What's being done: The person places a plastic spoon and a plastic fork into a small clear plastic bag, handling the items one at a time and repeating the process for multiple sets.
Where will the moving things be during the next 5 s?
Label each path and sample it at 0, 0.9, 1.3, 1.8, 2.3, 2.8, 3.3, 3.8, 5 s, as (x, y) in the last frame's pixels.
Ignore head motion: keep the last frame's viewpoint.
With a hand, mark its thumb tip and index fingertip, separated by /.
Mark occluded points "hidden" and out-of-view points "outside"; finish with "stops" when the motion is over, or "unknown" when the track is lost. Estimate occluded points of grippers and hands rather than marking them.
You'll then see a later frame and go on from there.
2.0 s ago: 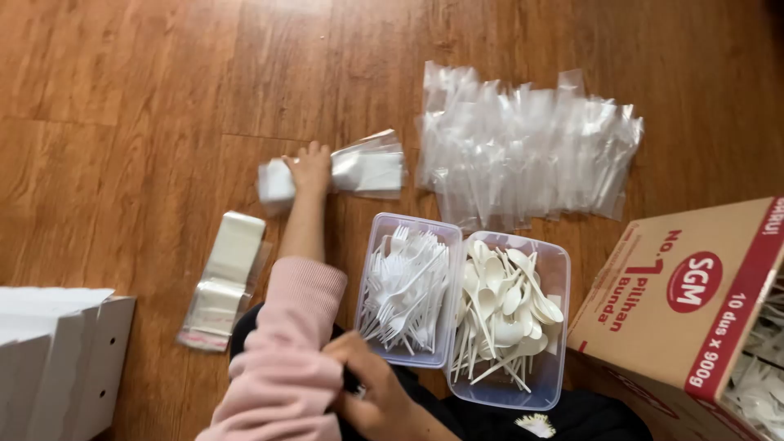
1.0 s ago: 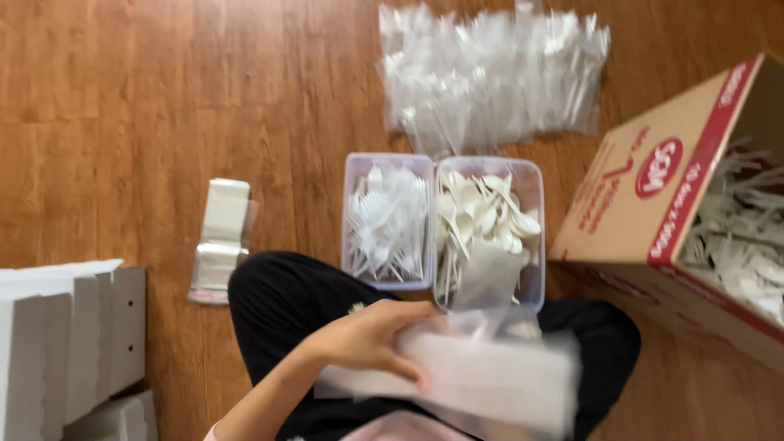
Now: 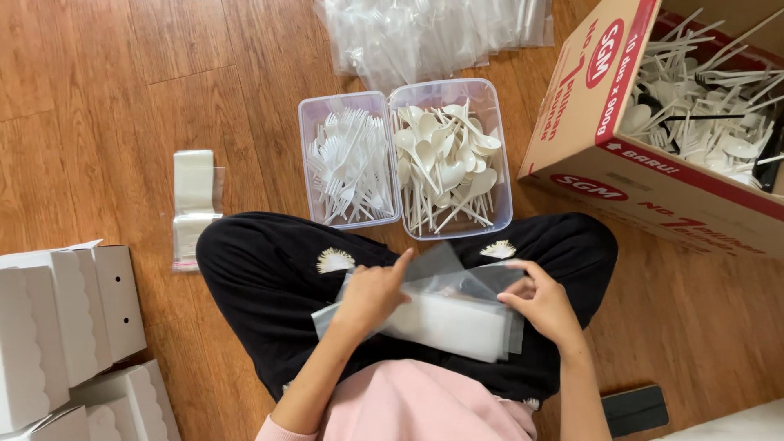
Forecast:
small clear plastic bag: (429, 267) (418, 270) (368, 265) (416, 287) (401, 278) (384, 277) (402, 259) (414, 260) (395, 261)
white plastic spoon: hidden hidden hidden hidden hidden (447, 139) (453, 216) (467, 199) (451, 210)
left hand: (406, 302)/(412, 252) (397, 274)/(402, 273) (327, 252)/(335, 248) (456, 314)/(448, 261) (418, 288)/(413, 283) (403, 278)/(390, 277) (424, 265)/(408, 262) (422, 262)/(412, 257) (406, 262)/(394, 251)
right hand: (501, 301)/(505, 266) (473, 274)/(473, 253) (404, 316)/(404, 315) (438, 310)/(439, 296) (427, 180)/(435, 165) (467, 170)/(468, 165) (437, 249)/(438, 242) (442, 240)/(482, 183) (423, 244)/(511, 181)

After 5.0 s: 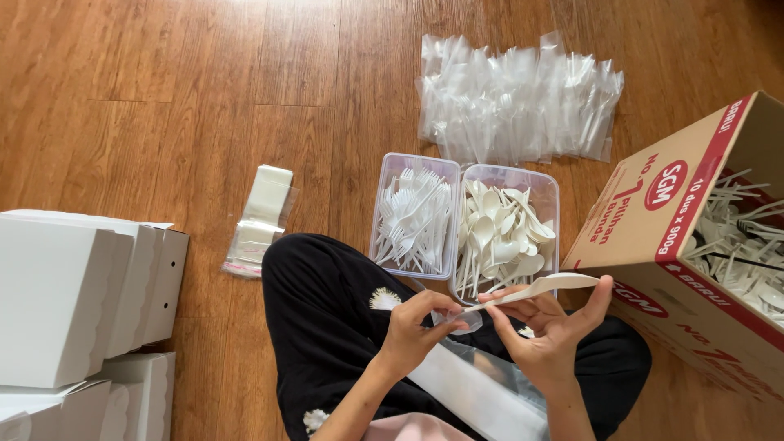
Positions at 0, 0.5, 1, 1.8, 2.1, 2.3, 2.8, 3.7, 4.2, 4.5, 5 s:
small clear plastic bag: (456, 321) (444, 316) (433, 310) (434, 313) (441, 311) (447, 324) (449, 328) (369, 278) (301, 199) (306, 166) (364, 181)
white plastic spoon: (533, 290) (459, 312) hidden hidden hidden hidden hidden (393, 282) (327, 188) (305, 157) (335, 165)
white plastic fork: hidden hidden hidden (558, 271) (512, 323) (492, 326) (457, 320) (403, 277) hidden hidden hidden
left hand: (467, 325)/(457, 311) (458, 315)/(455, 308) (448, 309)/(445, 307) (451, 322)/(436, 305) (457, 326)/(444, 307) (460, 325)/(446, 311) (450, 318)/(449, 313) (286, 270)/(290, 276) (278, 209)/(286, 196) (300, 203)/(303, 186) (327, 201)/(325, 206)
right hand: (491, 313)/(605, 281) (469, 318)/(464, 315) (439, 246)/(445, 246) (586, 271)/(601, 272) (541, 331)/(553, 321) (509, 335)/(515, 324) (453, 340)/(455, 323) (536, 308)/(546, 283) (541, 306)/(554, 284) (540, 309)/(545, 286) (507, 295)/(507, 273)

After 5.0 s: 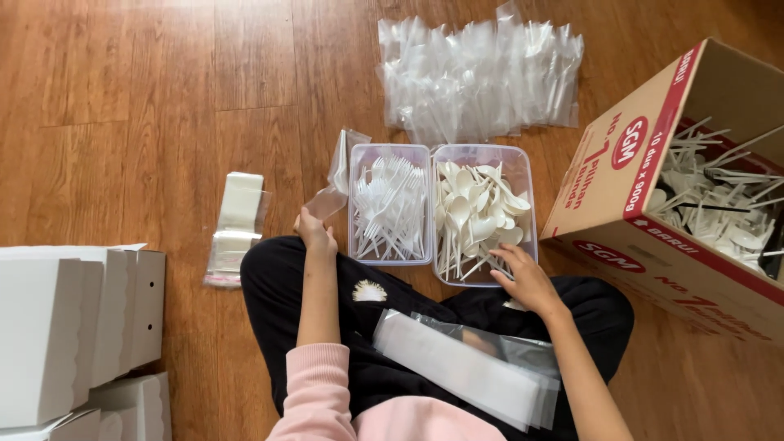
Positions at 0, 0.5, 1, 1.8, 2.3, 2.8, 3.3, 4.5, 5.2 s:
white plastic spoon: (302, 165) (336, 170) stops
small clear plastic bag: hidden hidden hidden (447, 302) (441, 301) (459, 311) (463, 318) (447, 300) (436, 320)
white plastic spoon: hidden hidden (498, 249) (505, 253) (530, 252) (550, 287) (590, 308) hidden hidden
left hand: (302, 202)/(302, 207) (379, 246)/(357, 223) (394, 326)/(398, 316) (460, 303)/(459, 299) (462, 302)/(452, 296) (478, 320)/(457, 313) (481, 332)/(457, 320) (463, 317)/(456, 307) (449, 323)/(434, 318)
right hand: (491, 273)/(488, 251) (486, 269)/(477, 260) (490, 265)/(481, 250) (500, 261)/(497, 250) (534, 241)/(556, 226) (554, 290)/(575, 270) (588, 311)/(613, 300) (443, 352)/(451, 313) (384, 239)/(363, 220)

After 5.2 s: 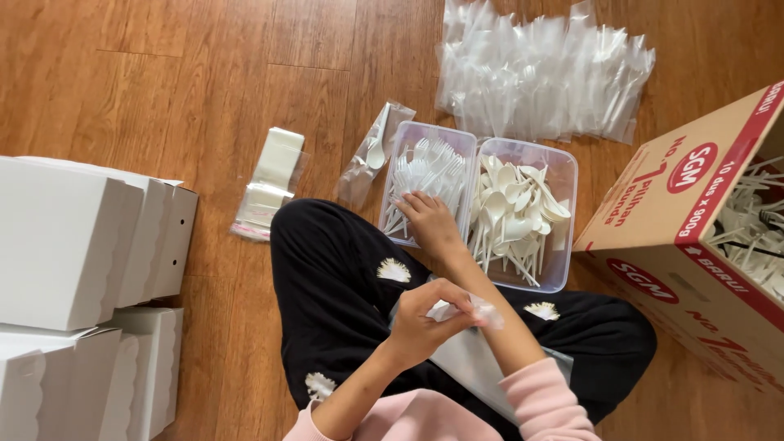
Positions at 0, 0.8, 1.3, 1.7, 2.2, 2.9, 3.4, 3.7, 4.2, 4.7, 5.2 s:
small clear plastic bag: (468, 312) (472, 302) (479, 307) (491, 310) (490, 316) (473, 298) (395, 271) (338, 202) (346, 165) (364, 148) (347, 152)
white plastic spoon: hidden hidden hidden hidden hidden hidden (388, 279) (342, 201) (344, 180) (346, 164) (348, 150)
white plastic fork: hidden (533, 236) (606, 351) (567, 336) hidden hidden hidden hidden hidden hidden (344, 145)
left hand: (481, 318)/(465, 310) (479, 305)/(452, 271) (482, 313)/(450, 282) (492, 322)/(464, 292) (489, 318)/(482, 313) (466, 300)/(465, 300) (355, 256)/(363, 252) (297, 225)/(275, 221) (338, 176)/(322, 174) (355, 181)/(360, 170) (391, 194)/(394, 184)
right hand: (413, 224)/(396, 201) (572, 249)/(581, 244) (671, 365)/(681, 351) (615, 363)/(638, 337) (501, 311)/(493, 305) (570, 301)/(569, 303) (552, 295)/(551, 294) (547, 294)/(548, 293) (546, 294)/(547, 291) (590, 275)/(586, 271) (503, 279)/(503, 262)

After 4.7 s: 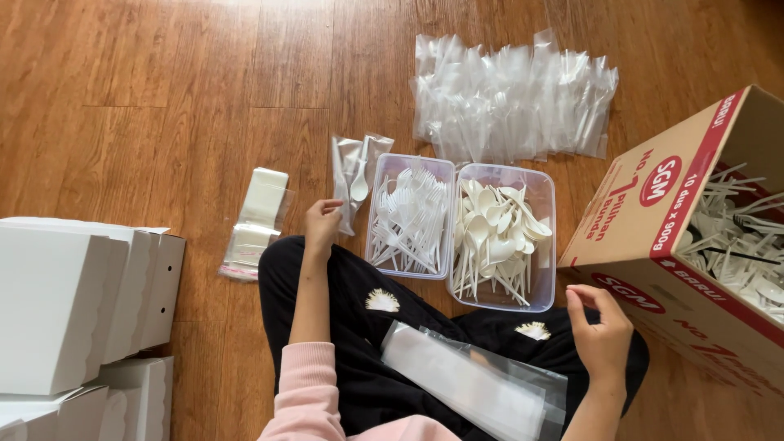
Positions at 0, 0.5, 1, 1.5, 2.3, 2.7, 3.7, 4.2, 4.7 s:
small clear plastic bag: (344, 181) (325, 188) stops
small clear plastic bag: hidden hidden hidden (441, 339) (418, 314) (415, 285) (437, 337) stops
white plastic spoon: hidden hidden hidden hidden hidden (500, 261) (520, 330) (513, 346) (534, 330)
left hand: (338, 213)/(343, 202) (374, 224)/(377, 215) (411, 349)/(413, 338) (395, 319)/(396, 318) (393, 309)/(399, 305) (385, 300)/(379, 270) (457, 336)/(445, 310) (464, 344)/(462, 324) (461, 341)/(449, 317)
right hand: (573, 294)/(568, 290) (490, 301)/(488, 284) (479, 300)/(478, 286) (478, 299)/(470, 294) (468, 287)/(459, 277) (489, 280)/(496, 274) (486, 353)/(578, 326) (493, 359)/(562, 348) (514, 338)/(592, 337)

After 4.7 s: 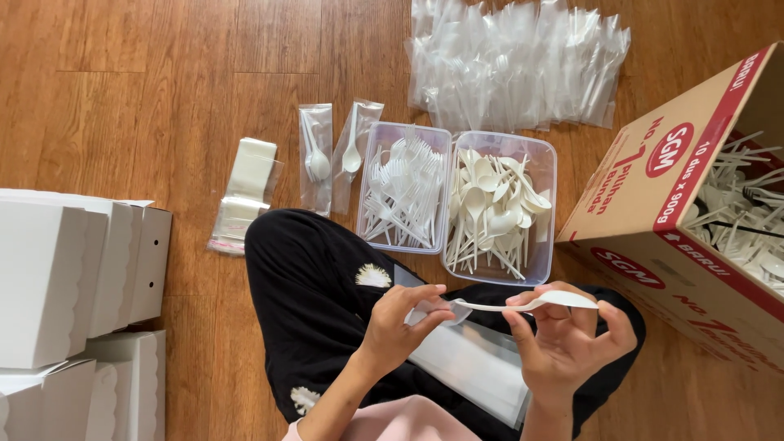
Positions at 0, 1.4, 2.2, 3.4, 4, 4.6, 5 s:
small clear plastic bag: (431, 309) (430, 316) (429, 316) (422, 302) (419, 296) (429, 305) (431, 308)
white plastic spoon: (529, 304) (534, 302) (515, 312) hidden hidden hidden hidden
white plastic fork: hidden hidden hidden hidden (428, 182) (533, 282) (545, 306)
left hand: (454, 314)/(441, 290) (460, 327)/(451, 293) (463, 329)/(449, 293) (439, 297)/(436, 292) (435, 300)/(428, 297) (448, 309)/(436, 297) (457, 321)/(434, 303)
right hand: (508, 312)/(590, 311) (513, 313)/(604, 298) (501, 326)/(571, 295) (419, 205)/(417, 192) (424, 179)/(421, 173) (558, 277)/(594, 257) (560, 308)/(606, 303)

